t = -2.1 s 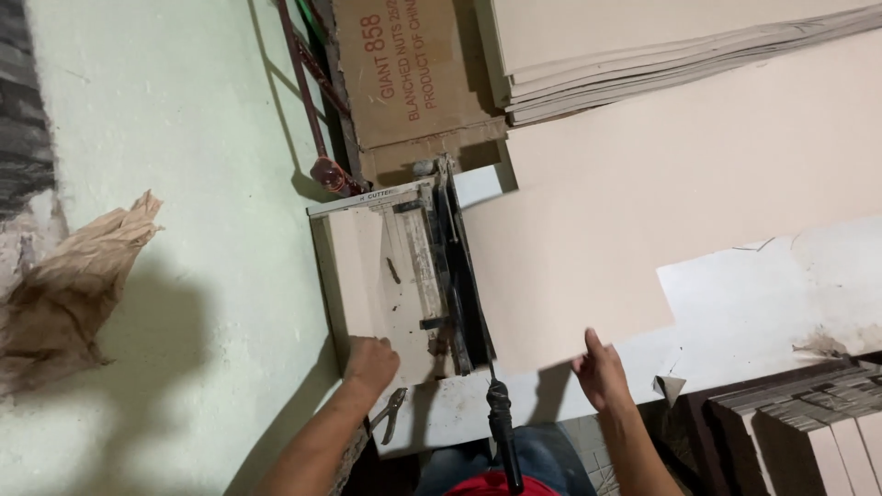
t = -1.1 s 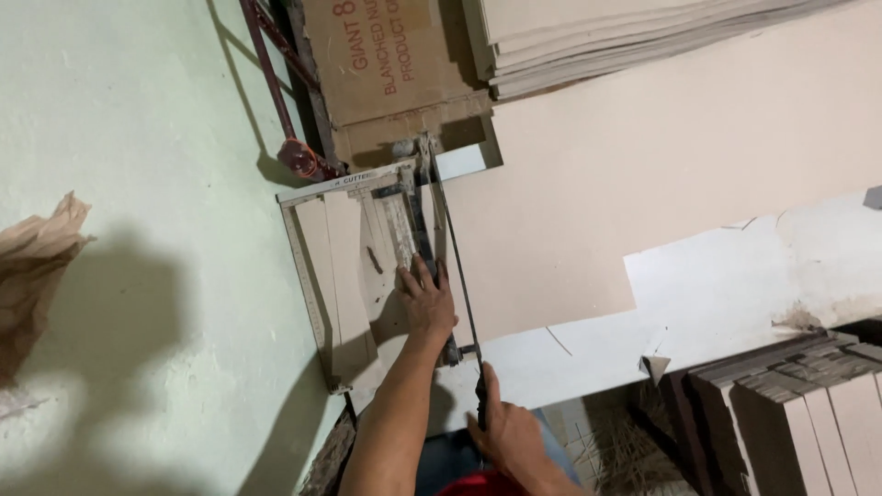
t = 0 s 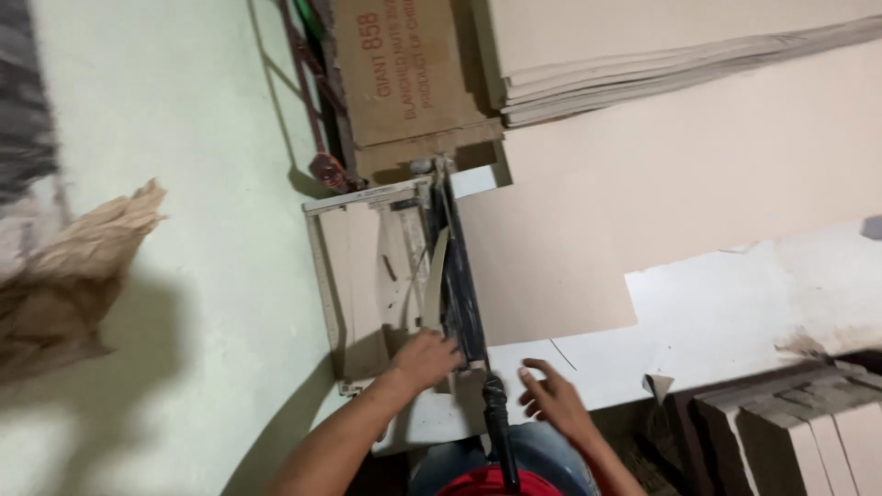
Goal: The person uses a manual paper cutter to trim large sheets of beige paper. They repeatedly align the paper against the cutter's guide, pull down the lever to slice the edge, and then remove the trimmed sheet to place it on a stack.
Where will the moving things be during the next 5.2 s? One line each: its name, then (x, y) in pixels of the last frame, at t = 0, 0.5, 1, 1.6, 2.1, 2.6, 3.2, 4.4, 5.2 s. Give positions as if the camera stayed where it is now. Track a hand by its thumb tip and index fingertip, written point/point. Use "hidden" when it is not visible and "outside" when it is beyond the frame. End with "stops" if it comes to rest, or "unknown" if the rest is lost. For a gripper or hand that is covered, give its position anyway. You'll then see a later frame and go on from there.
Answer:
short beige paper sheet: (546, 259) (550, 263) (528, 256) (529, 257) (533, 254) (532, 264) (517, 260) (525, 254) (509, 258)
narrow beige paper strip: (436, 282) (371, 285) (360, 270) (360, 270) (360, 270) hidden hidden hidden hidden
narrow beige paper strip: hidden hidden hidden hidden (457, 263) (358, 279) (358, 281) (358, 281) hidden
narrow beige paper strip: hidden hidden hidden hidden hidden hidden hidden (426, 279) (345, 273)
left hand: (440, 356)/(446, 360) (395, 310)/(356, 272) (434, 298)/(409, 251) (445, 320)/(448, 266) (466, 330)/(479, 308) (375, 352)/(386, 348) (465, 331)/(452, 275) (427, 372)/(422, 371) (392, 318)/(389, 307)
right hand: (523, 372)/(518, 367) (567, 322)/(570, 338) (529, 326)/(522, 344) (480, 419)/(496, 368) (493, 406)/(502, 367) (565, 328)/(565, 343) (522, 342)/(520, 354) (551, 331)/(554, 334) (530, 323)/(523, 337)

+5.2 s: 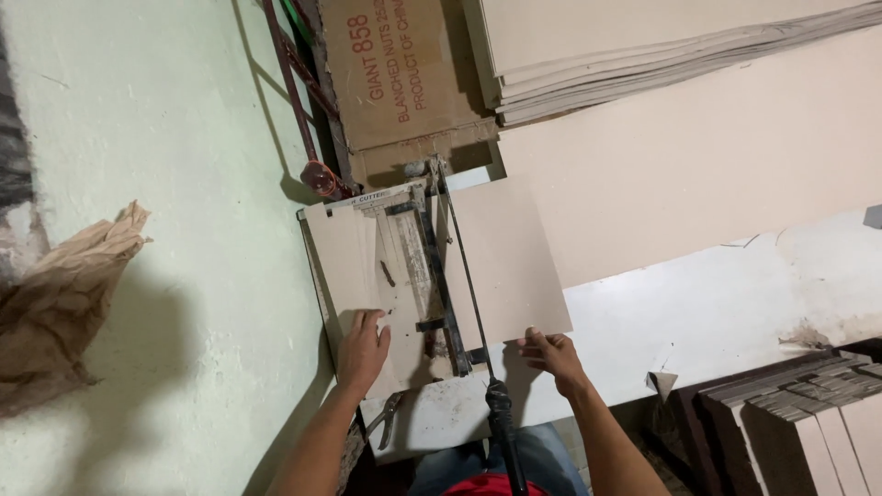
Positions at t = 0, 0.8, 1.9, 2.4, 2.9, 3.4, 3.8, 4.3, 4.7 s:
paper cutter lever with black handle: (498, 394) (492, 391) (499, 396) (499, 396) (499, 396) (499, 396) (495, 376) (498, 395) (498, 395)
short beige paper sheet: (504, 262) (503, 260) (504, 263) (514, 266) (486, 270) (490, 264) (498, 261) (496, 267) (502, 270)
narrow beige paper strip: hidden hidden (423, 287) (347, 285) (355, 278) (355, 278) (355, 278) (355, 278) hidden
narrow beige paper strip: hidden hidden hidden hidden hidden hidden hidden (434, 287) (358, 278)
left hand: (387, 328)/(384, 316) (460, 332)/(441, 273) (458, 380)/(459, 370) (380, 308)/(334, 273) (442, 307)/(418, 262) (457, 331)/(441, 270) (461, 327)/(447, 271) (458, 368)/(453, 373) (394, 342)/(406, 336)
right hand: (528, 327)/(521, 341) (479, 425)/(497, 371) (534, 353)/(536, 334) (569, 313)/(572, 297) (538, 319)/(540, 301) (488, 396)/(514, 344) (500, 408)/(498, 366) (528, 329)/(543, 310) (543, 326)/(542, 317)

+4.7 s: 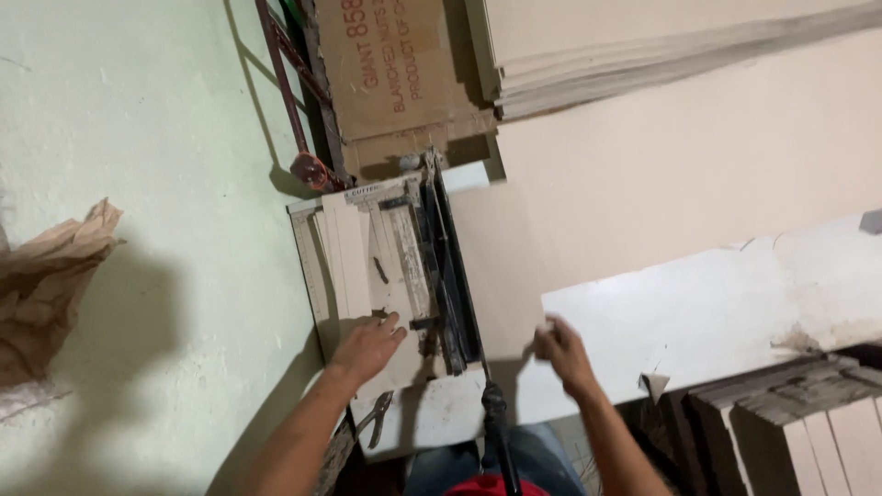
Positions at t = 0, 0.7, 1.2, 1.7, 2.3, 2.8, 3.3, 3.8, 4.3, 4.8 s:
short beige paper sheet: (499, 270) (480, 272) (485, 266) (487, 258) (480, 262) (482, 268) (470, 278) (468, 266) (479, 265) (479, 265)
narrow beige paper strip: hidden hidden hidden (409, 281) (353, 276) stops
left hand: (387, 342)/(399, 336) (452, 328)/(439, 281) (451, 326)/(444, 270) (435, 364)/(442, 370) (372, 374)/(394, 363) (408, 376)/(421, 370) (456, 329)/(447, 290) (460, 333)/(444, 275) (462, 332)/(447, 272) (477, 355)/(466, 364)
right hand: (539, 329)/(538, 319) (493, 362)/(513, 321) (482, 408)/(492, 369) (498, 320)/(520, 308) (482, 324)/(518, 300) (514, 318)/(515, 297) (494, 315)/(494, 308) (500, 320)/(505, 310) (491, 405)/(496, 367) (504, 353)/(505, 352)

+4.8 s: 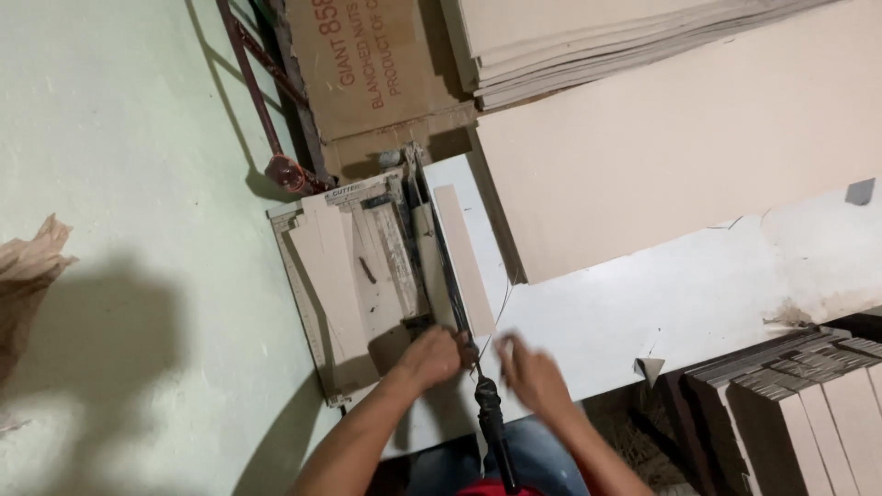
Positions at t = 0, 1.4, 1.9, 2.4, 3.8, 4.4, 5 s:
short beige paper sheet: (463, 259) (477, 255) (433, 262) (439, 265) (421, 288) (309, 316) (338, 276)
narrow beige paper strip: (436, 278) (340, 287) (340, 287) (340, 287) (340, 287) hidden hidden
left hand: (467, 353)/(456, 363) (419, 358)/(421, 349) (445, 331)/(436, 290) (449, 330)/(434, 277) (419, 380)/(444, 358) (263, 291)/(250, 271) (375, 327)/(313, 307)
right hand: (493, 350)/(494, 349) (494, 298)/(493, 279) (456, 297)/(459, 300) (482, 330)/(474, 313) (493, 459)/(496, 398) (596, 453)/(604, 411) (629, 488)/(644, 474)

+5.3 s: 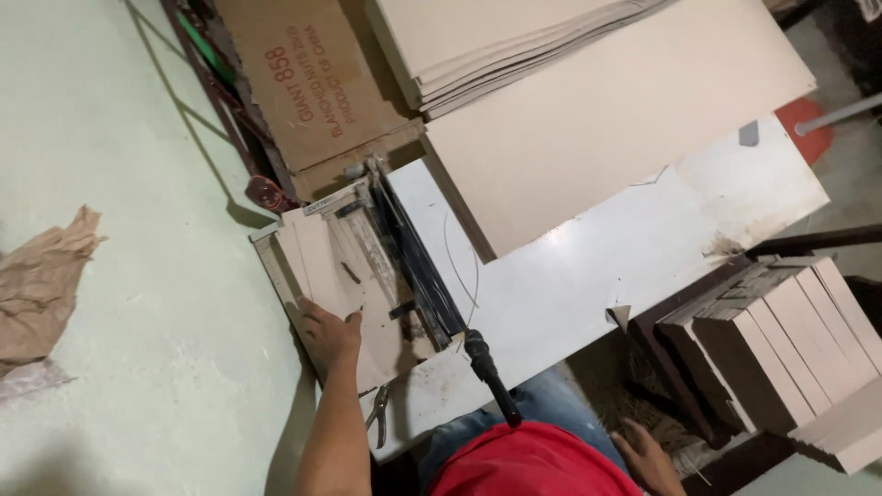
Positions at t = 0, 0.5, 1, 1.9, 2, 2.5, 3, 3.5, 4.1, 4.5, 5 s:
long beige paper sheet: (620, 117) (620, 117) (653, 88) (657, 88) (659, 88) (676, 88) (630, 154) (604, 180) (557, 172) (553, 164) (547, 170)
left hand: (358, 311)/(300, 299) (507, 238)/(470, 212) (525, 231)/(491, 232) (516, 224)/(492, 222) (520, 224)/(488, 220) (576, 208)/(574, 202) (414, 361)/(407, 354) (430, 340)/(420, 331) (434, 290)/(408, 249) (429, 301)/(401, 249) (422, 299)/(406, 249)
right hand: (612, 428)/(621, 420) (571, 239)/(584, 246) (574, 202)/(573, 216) (582, 212)/(579, 215) (580, 213)/(577, 217) (630, 188)/(618, 207) (581, 252)/(584, 262) (525, 293)/(529, 311) (497, 276)/(496, 293) (474, 335)/(477, 303) (474, 368)/(476, 326)

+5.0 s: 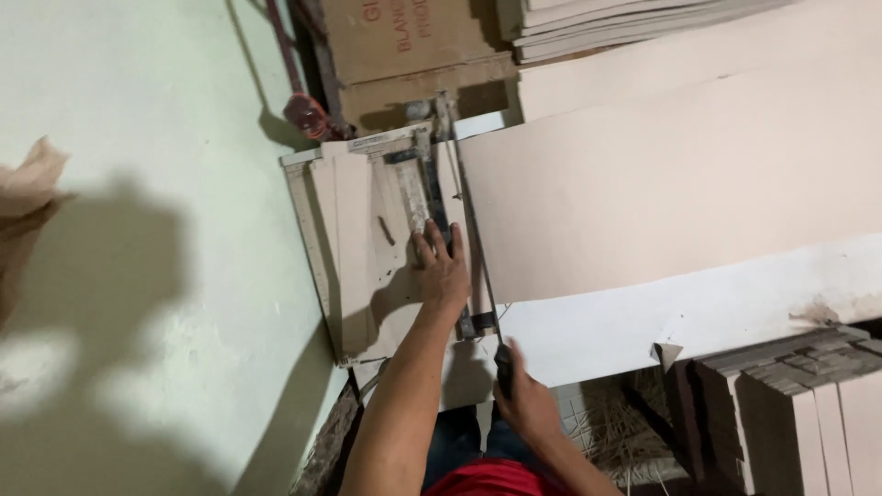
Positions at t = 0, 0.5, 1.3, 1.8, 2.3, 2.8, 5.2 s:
paper cutter lever with black handle: (503, 358) (506, 374) (506, 374) (506, 374) (506, 374) (494, 350) (508, 376)
long beige paper sheet: (668, 185) (668, 185) (687, 191) (686, 212) (676, 203) (698, 203) (698, 203)
narrow beige paper strip: hidden (447, 261) (338, 260) (349, 246) (349, 246) (349, 246) hidden
left hand: (457, 288)/(454, 226) (481, 346)/(475, 344) (384, 290)/(348, 255) (398, 285)/(379, 239) (464, 293)/(455, 234) (459, 293)/(454, 231) (455, 273)/(475, 279)
right hand: (495, 383)/(510, 339) (494, 289)/(490, 270) (602, 283)/(605, 298) (565, 303)/(562, 316) (547, 300)/(540, 317) (492, 381)/(502, 336) (528, 365)/(519, 346)

